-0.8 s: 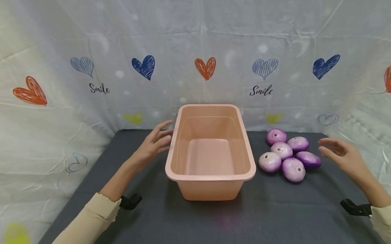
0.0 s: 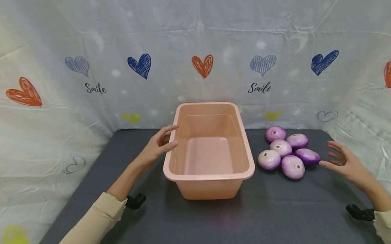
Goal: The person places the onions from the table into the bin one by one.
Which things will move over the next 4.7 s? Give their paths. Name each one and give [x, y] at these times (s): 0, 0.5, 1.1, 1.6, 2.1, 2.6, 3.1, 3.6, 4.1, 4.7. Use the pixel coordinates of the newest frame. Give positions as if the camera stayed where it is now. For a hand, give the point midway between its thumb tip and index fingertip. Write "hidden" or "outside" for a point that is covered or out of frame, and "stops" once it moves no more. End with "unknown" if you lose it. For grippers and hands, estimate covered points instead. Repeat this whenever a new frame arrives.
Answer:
purple onion: [307, 157] [307, 157] [307, 155] [317, 151] [306, 140] [294, 132] [281, 123] [264, 116] [247, 116] [208, 172]
right hand: [308, 148] [298, 150] [292, 153] [301, 148] [291, 138] [280, 131] [266, 123] [251, 116] [233, 115] [230, 116]

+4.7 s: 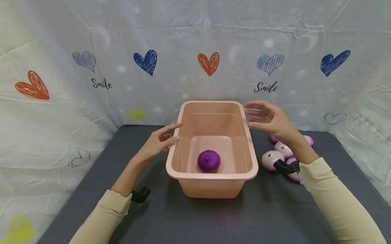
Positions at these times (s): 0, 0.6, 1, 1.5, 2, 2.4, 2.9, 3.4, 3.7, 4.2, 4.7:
purple onion: [294, 171] [294, 171] [294, 171] [294, 171] [294, 171] [294, 171] [294, 171] [299, 169] [300, 169] [305, 167] [310, 158]
right hand: [235, 115] [258, 121] [273, 125] [285, 132] [291, 144] [290, 154] [285, 161] [282, 162] [282, 162] [288, 160] [293, 152]

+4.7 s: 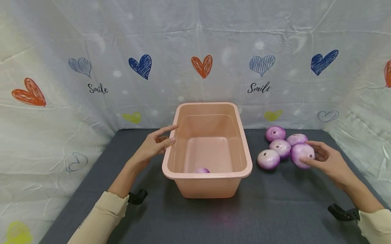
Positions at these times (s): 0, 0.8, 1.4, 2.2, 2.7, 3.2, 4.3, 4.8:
purple onion: [302, 155] [288, 139] [277, 130] [260, 122] [245, 119] [237, 118] [190, 147] [190, 147]
right hand: [287, 150] [275, 134] [264, 125] [249, 117] [236, 114] [228, 114] [250, 122] [271, 129]

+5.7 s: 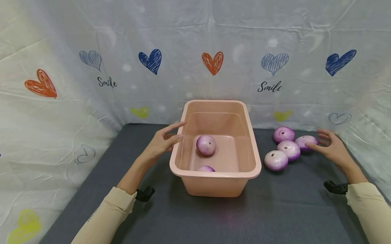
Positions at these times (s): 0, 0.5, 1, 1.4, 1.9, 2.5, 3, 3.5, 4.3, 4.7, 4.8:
purple onion: [306, 143] [306, 143] [309, 143] [313, 141] [312, 134] [295, 127] [283, 122] [268, 119] [244, 120] [225, 168] [225, 168]
right hand: [297, 136] [292, 139] [294, 140] [297, 139] [298, 131] [281, 126] [270, 120] [256, 116] [232, 117] [234, 117] [236, 118]

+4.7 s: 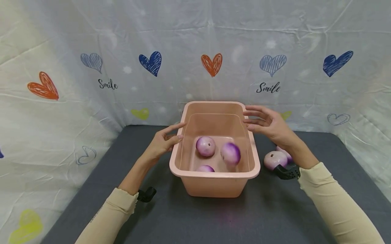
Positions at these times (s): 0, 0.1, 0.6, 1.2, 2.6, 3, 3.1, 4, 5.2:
purple onion: [285, 153] [285, 153] [285, 153] [285, 153] [285, 153] [287, 149] [287, 149] [290, 146] [293, 133]
right hand: [233, 118] [235, 118] [251, 123] [271, 130] [279, 145] [275, 146] [275, 146] [279, 142] [281, 131]

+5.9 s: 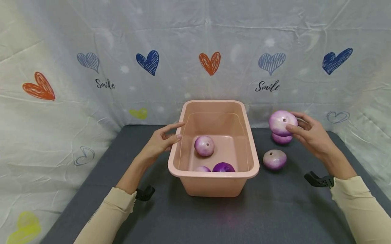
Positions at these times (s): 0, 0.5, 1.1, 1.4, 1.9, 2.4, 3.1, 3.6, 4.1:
purple onion: [283, 123] [268, 116] [250, 116] [243, 118] [212, 155] stops
right hand: [272, 121] [257, 113] [240, 113] [233, 115] [240, 117] [253, 122] [268, 132] [271, 141] [271, 147]

